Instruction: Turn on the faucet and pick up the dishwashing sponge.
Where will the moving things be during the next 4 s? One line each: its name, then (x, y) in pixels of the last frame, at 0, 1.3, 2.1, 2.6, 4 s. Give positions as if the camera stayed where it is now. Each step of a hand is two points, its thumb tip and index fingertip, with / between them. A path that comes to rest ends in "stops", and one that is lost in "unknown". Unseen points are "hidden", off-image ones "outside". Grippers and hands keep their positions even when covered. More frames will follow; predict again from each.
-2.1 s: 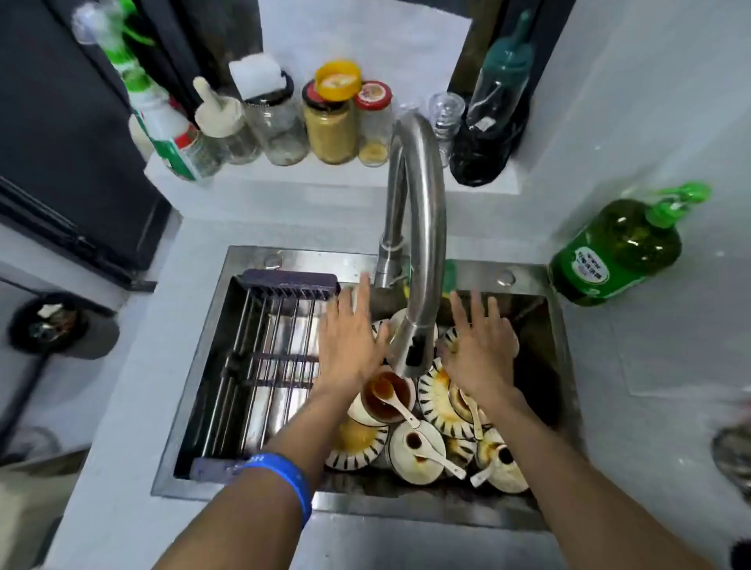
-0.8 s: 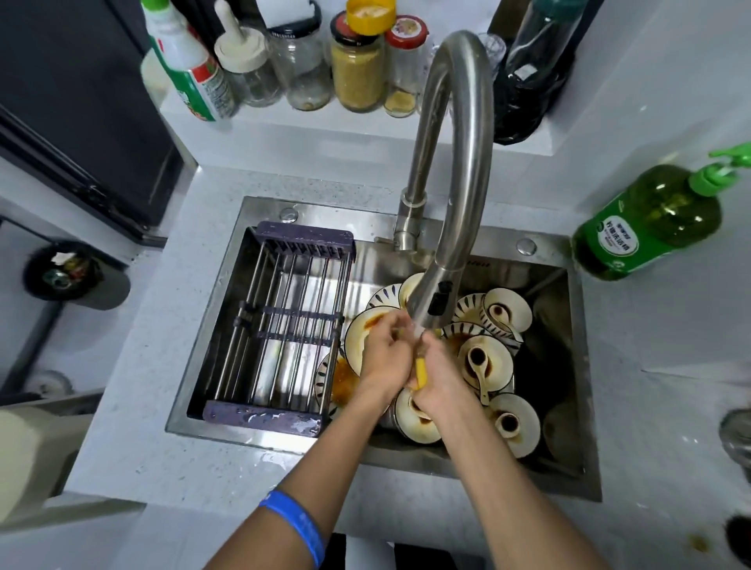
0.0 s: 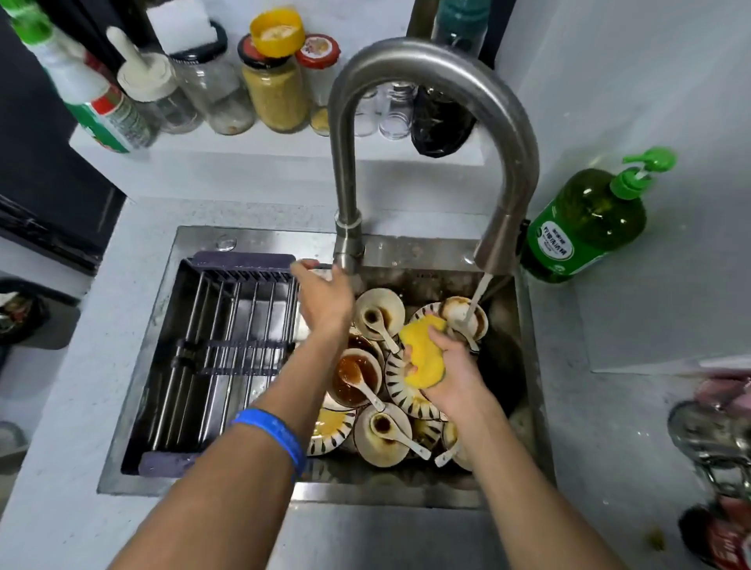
yellow and green sponge: (424, 349) (601, 200) (570, 242) (466, 322) (488, 331)
curved steel faucet spout: (440, 68) (440, 68) (440, 68) (440, 68) (441, 25)
left hand: (343, 259)/(331, 257) (589, 157)/(564, 187) (554, 225)/(551, 225) (442, 302)/(459, 311) (510, 187)/(504, 196)
right hand: (425, 324)/(415, 321) (670, 131)/(646, 160) (639, 159)/(624, 152) (490, 318)/(474, 316) (510, 318)/(498, 316)

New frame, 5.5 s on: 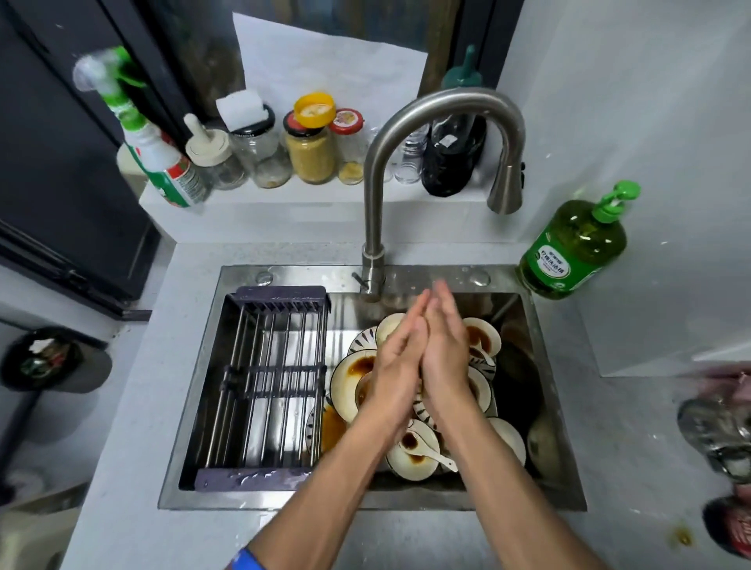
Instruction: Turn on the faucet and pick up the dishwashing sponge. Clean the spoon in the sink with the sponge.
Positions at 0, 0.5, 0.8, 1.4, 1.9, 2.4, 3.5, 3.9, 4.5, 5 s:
yellow and green sponge: hidden hidden (420, 348) (403, 330) (432, 340) (426, 361) (430, 353) (420, 371) (457, 363) (440, 321)
white ceramic spoon: (400, 342) (400, 342) (400, 342) (400, 342) (400, 342) (400, 342) (400, 342) (400, 342) (404, 336) (422, 340)
left hand: (417, 317)/(420, 290) (420, 321)/(432, 317) (417, 322)/(432, 321) (406, 314)/(427, 322) (413, 345)/(423, 347) (413, 341)/(424, 339) (417, 347)/(434, 347) (413, 336)/(423, 352) (406, 341)/(409, 343) (417, 359)/(415, 365)
right hand: (412, 311)/(417, 293) (414, 315)/(411, 290) (413, 309)/(414, 283) (410, 315)/(417, 291) (417, 326)/(425, 328) (411, 352)/(418, 341) (417, 350)/(416, 328) (410, 361)/(411, 335) (453, 361)/(452, 348) (427, 322)/(429, 298)

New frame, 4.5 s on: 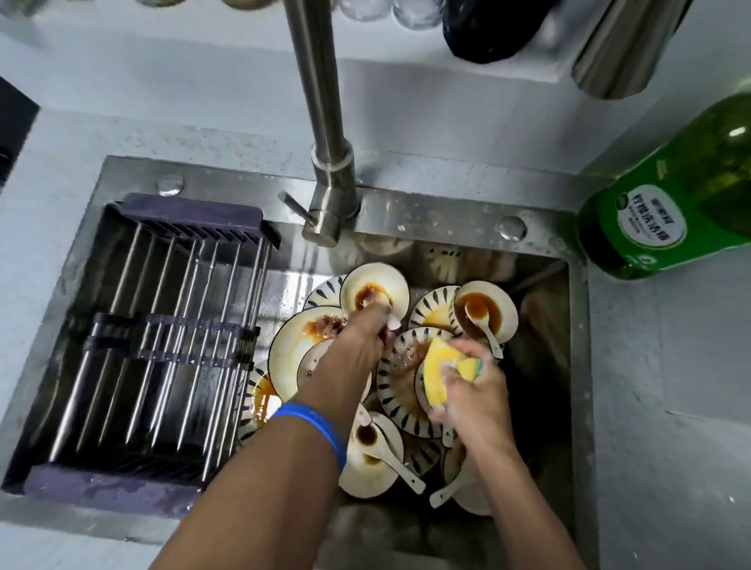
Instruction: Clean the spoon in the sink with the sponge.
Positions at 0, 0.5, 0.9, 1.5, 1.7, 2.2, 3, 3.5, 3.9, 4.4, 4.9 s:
yellow and green sponge: (447, 370) (426, 318) (354, 326) (351, 283) (382, 271) (422, 260) (480, 243) (487, 375) (508, 403) (509, 414) (521, 424)
white ceramic spoon: (381, 308) (389, 347) hidden hidden hidden (363, 289) (372, 260) (392, 224) stops
white ceramic spoon: (447, 415) (447, 415) (447, 415) (447, 415) (447, 415) (447, 415) (447, 415) (447, 415) (454, 400) (453, 391) (445, 407)
left hand: (382, 315)/(387, 319) (377, 375)/(372, 384) (331, 353)/(324, 368) (330, 308)/(350, 305) (347, 292)/(366, 275) (329, 303)/(332, 326) (363, 284)/(384, 299) (388, 267)/(400, 275) (454, 425)/(439, 414) (447, 425)/(441, 409) (464, 446)/(458, 446)
right hand: (441, 367)/(444, 347) (400, 319)/(414, 272) (396, 349)/(352, 267) (418, 320)/(358, 216) (436, 284)/(375, 219) (424, 308)/(382, 254) (468, 255)/(464, 226) (483, 373)/(494, 349) (494, 391)/(506, 371) (499, 409)/(509, 383) (512, 419)/(520, 391)

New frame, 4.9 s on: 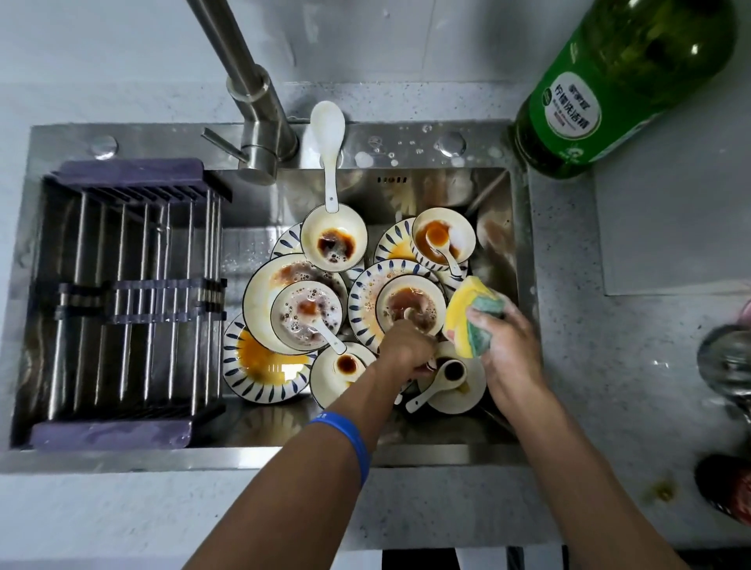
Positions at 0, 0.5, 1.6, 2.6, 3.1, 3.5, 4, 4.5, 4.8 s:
yellow and green sponge: (473, 316) (470, 312) (351, 219) (454, 268) (476, 281) (467, 295) (465, 226) (379, 196) (334, 197)
white ceramic spoon: (410, 317) (417, 305) (301, 211) (380, 126) stops
white ceramic spoon: (444, 247) (444, 247) (444, 247) (444, 247) (443, 243) (434, 244) (419, 246) (344, 215) (298, 216)
left hand: (431, 349)/(426, 351) (400, 322)/(399, 312) (302, 227)/(304, 246) (372, 166)/(384, 180) (454, 250)/(436, 250) (458, 250)/(448, 252) (395, 256)/(392, 262) (298, 213)/(314, 231) (257, 226)/(266, 249)
right hand: (464, 312)/(470, 288) (472, 301)/(475, 271) (373, 216)/(332, 210) (450, 254)/(452, 249) (465, 275)/(472, 272) (459, 293)/(459, 286) (457, 243)/(466, 195) (383, 220)/(349, 176) (360, 212)/(330, 177)

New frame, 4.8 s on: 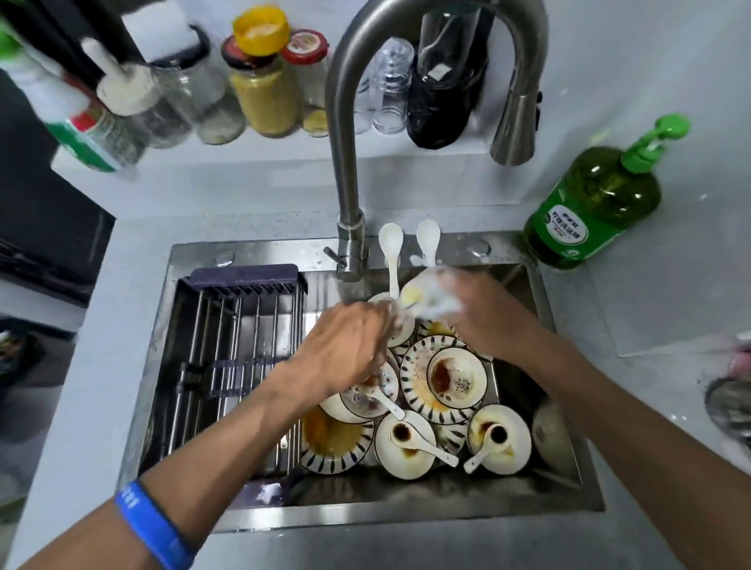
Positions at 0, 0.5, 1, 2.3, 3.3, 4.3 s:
yellow and green sponge: (427, 295) (444, 257) (484, 332) (446, 397) (376, 338) (488, 321)
white ceramic spoon: (400, 308) (416, 289) (454, 261) (461, 253) stops
white ceramic spoon: (381, 397) (381, 397) (381, 397) (367, 382) hidden (458, 290)
left hand: (382, 315)/(386, 330) (409, 296)/(417, 323) (445, 288)/(465, 285) (372, 391)/(365, 395) (366, 347)/(359, 352) (441, 314)/(460, 316)
right hand: (446, 304)/(424, 283) (453, 261)/(443, 246) (479, 331)/(481, 317) (437, 384)/(437, 382) (405, 349)/(370, 308) (485, 321)/(491, 311)

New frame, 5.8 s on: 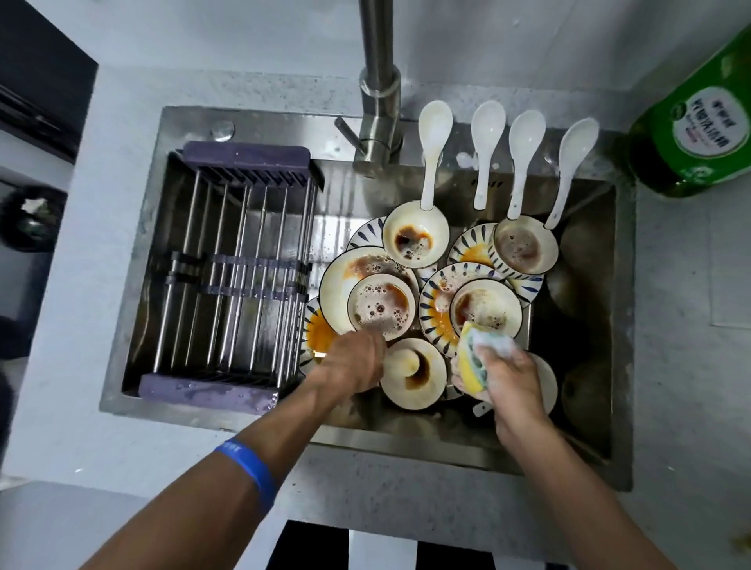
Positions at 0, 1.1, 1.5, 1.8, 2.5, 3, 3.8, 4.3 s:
yellow and green sponge: (481, 355) (424, 259) (408, 269) (449, 240) (487, 329) (562, 359) (493, 342) (410, 279)
white ceramic spoon: (397, 364) (395, 269) (379, 264) (451, 212) (462, 148) (457, 142) stops
white ceramic spoon: (483, 408) (483, 408) (483, 408) (483, 408) (501, 394) (508, 388) (368, 311) (369, 289)
left hand: (377, 351)/(373, 348) (377, 267)/(376, 280) (370, 258)/(370, 277) (422, 278)/(454, 293) (475, 188)/(480, 197) (497, 399)/(476, 398) (347, 328)/(351, 338) (370, 286)/(358, 311)
right hand: (472, 339)/(474, 335) (432, 278)/(392, 235) (424, 274)/(400, 220) (443, 238)/(439, 216) (489, 328)/(492, 319) (550, 352)/(554, 335) (490, 333)/(498, 321) (426, 300)/(395, 250)

